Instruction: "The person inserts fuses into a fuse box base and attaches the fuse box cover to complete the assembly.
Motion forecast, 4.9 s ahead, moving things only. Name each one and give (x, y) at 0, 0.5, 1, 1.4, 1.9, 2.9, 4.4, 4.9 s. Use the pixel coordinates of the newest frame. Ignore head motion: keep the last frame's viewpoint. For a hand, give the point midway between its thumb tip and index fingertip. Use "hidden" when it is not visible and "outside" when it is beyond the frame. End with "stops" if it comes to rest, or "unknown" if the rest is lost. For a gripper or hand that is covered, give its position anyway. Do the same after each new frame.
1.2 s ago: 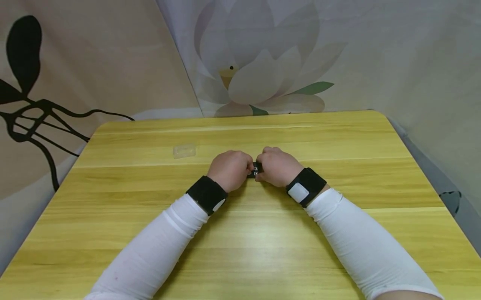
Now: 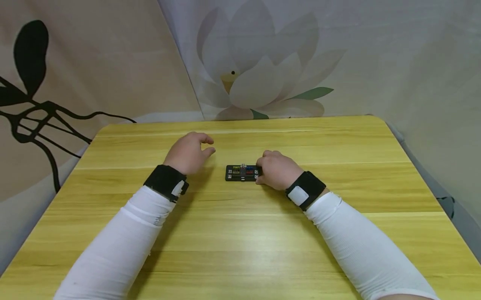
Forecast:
clear plastic fuse box cover: (186, 154) (186, 154) (186, 154) (187, 154) (191, 152) (216, 154) (228, 160) (229, 161)
left hand: (211, 147) (173, 133) (182, 145) (184, 152) (186, 149) (211, 152) (222, 162) (224, 163)

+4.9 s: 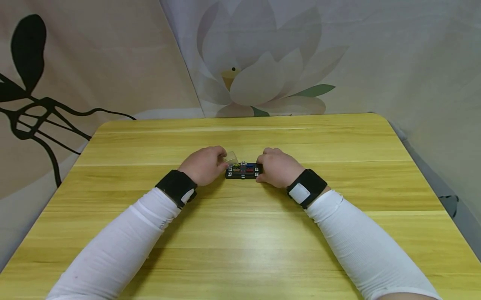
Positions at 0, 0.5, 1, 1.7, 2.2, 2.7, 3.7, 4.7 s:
clear plastic fuse box cover: (229, 158) (230, 158) (230, 158) (232, 158) (232, 156) (237, 161) (242, 163) (244, 163)
left hand: (224, 160) (225, 161) (225, 161) (226, 160) (227, 159) (232, 162) (237, 165) (239, 165)

